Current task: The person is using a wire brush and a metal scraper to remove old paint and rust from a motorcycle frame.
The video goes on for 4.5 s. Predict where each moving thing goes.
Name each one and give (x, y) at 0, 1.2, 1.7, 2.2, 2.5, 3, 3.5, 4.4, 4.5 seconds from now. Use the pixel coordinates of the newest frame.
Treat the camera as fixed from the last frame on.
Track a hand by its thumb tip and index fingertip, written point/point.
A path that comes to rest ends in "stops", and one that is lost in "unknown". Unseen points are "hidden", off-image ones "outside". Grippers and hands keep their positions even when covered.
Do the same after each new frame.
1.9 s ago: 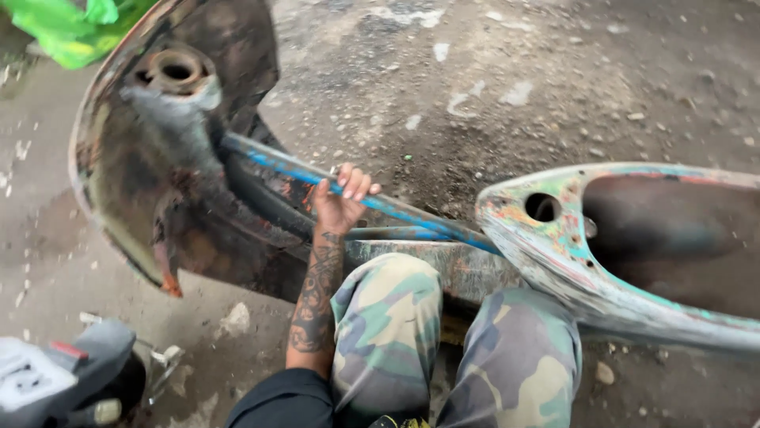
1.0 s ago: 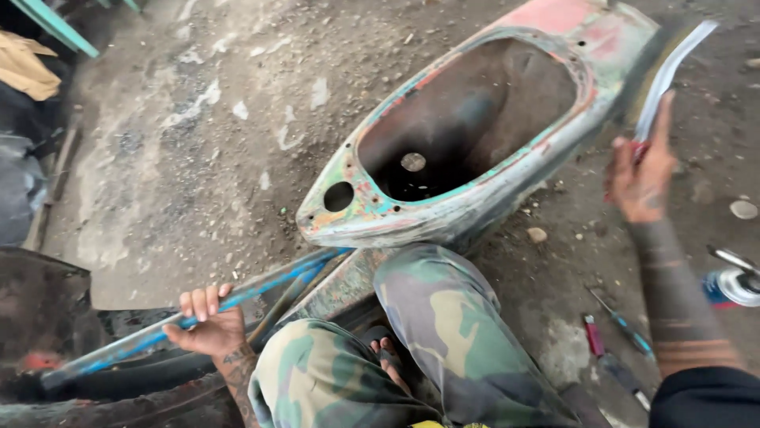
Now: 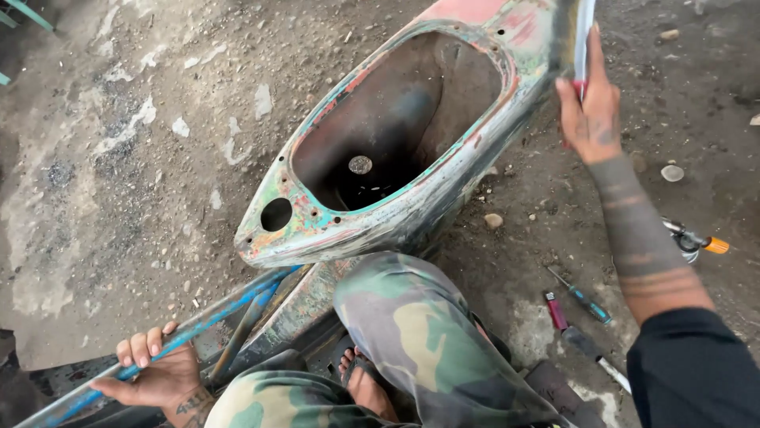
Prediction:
wire brush with red handle: (579, 62) (507, 309) (556, 220) (719, 19) (558, 21) (440, 23) (403, 34) (382, 59) (377, 63)
left hand: (91, 387)/(127, 365) (83, 359)/(107, 361) (106, 373)/(131, 363) (124, 368)/(141, 358) (175, 354)/(190, 345) (217, 260)/(211, 256) (238, 196)/(250, 205) (262, 204)/(270, 216) (262, 212)/(265, 222)
right hand: (565, 87)/(596, 33) (508, 333)/(512, 300) (551, 252)/(555, 231) outside outside (461, 24)/(459, 3) (412, 53)/(419, 40) (393, 71)/(403, 59) (393, 74)/(406, 67)

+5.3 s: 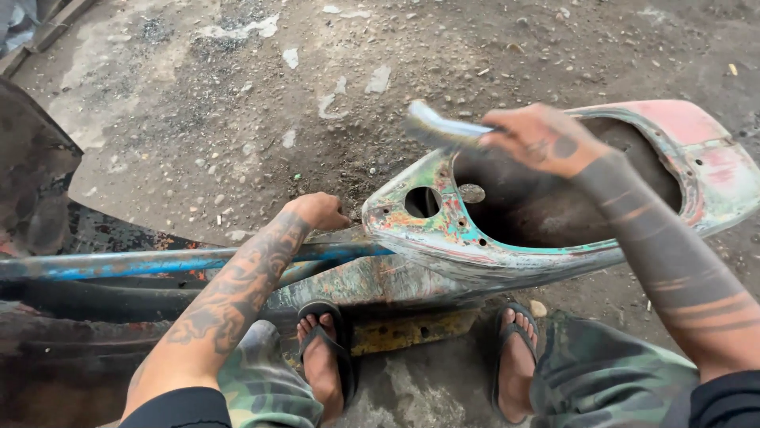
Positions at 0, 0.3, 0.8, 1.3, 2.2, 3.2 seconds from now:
wire brush with red handle: (465, 132) (485, 123) (442, 161) (421, 189) (432, 161) (426, 170)
right hand: (488, 142)/(487, 139) (507, 123)/(496, 122) (440, 150)/(470, 152) (415, 177)/(443, 158) (418, 158)/(450, 146) (420, 159)/(453, 154)

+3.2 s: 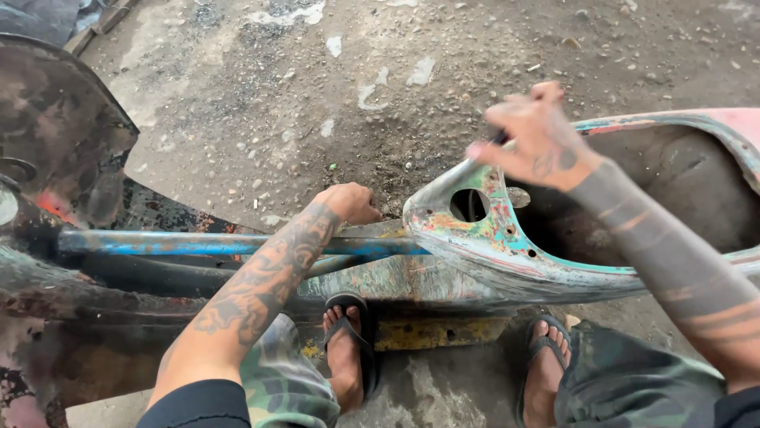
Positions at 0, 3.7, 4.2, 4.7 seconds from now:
wire brush with red handle: (471, 165) hidden hidden (529, 136)
left hand: (377, 217)/(367, 209) (380, 222)/(353, 225) (377, 230)/(334, 233) (385, 243)/(380, 240)

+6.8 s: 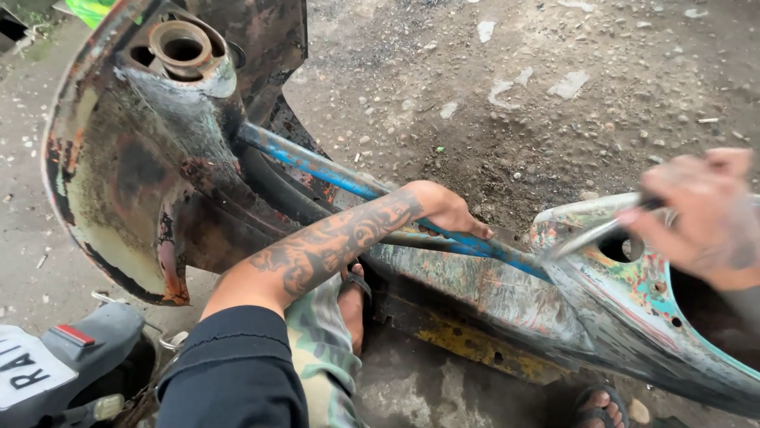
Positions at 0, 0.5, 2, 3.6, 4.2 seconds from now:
wire brush with red handle: (623, 221) (644, 199) (720, 170) (696, 256) (682, 207)
left hand: (491, 237)/(472, 238) (488, 237)/(470, 234) (493, 236)/(453, 234) (487, 237)/(465, 239) (485, 235)/(464, 234)
right hand: (617, 214)/(648, 207) (639, 192)/(671, 192) (717, 157)/outside (706, 262)/(712, 238) (684, 207)/(712, 195)

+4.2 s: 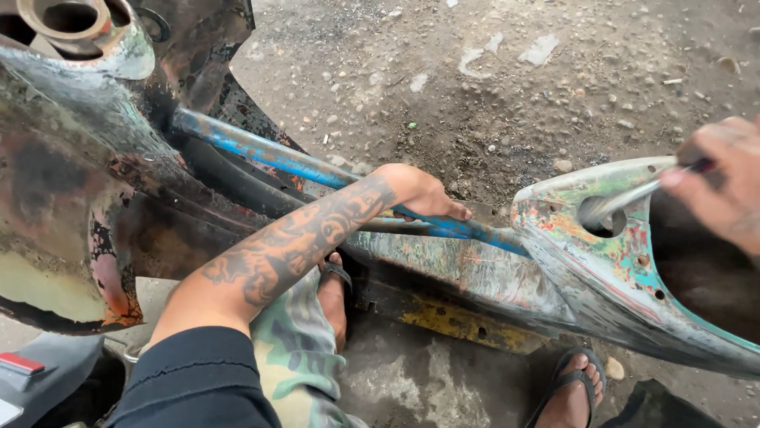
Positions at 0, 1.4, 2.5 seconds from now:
wire brush with red handle: (659, 184) (566, 222) (588, 220)
left hand: (468, 218)/(444, 216) (479, 218)/(443, 220) (476, 219)/(426, 224)
right hand: (661, 184)/(689, 172) (554, 221)/(601, 200) (573, 218)/(627, 212)

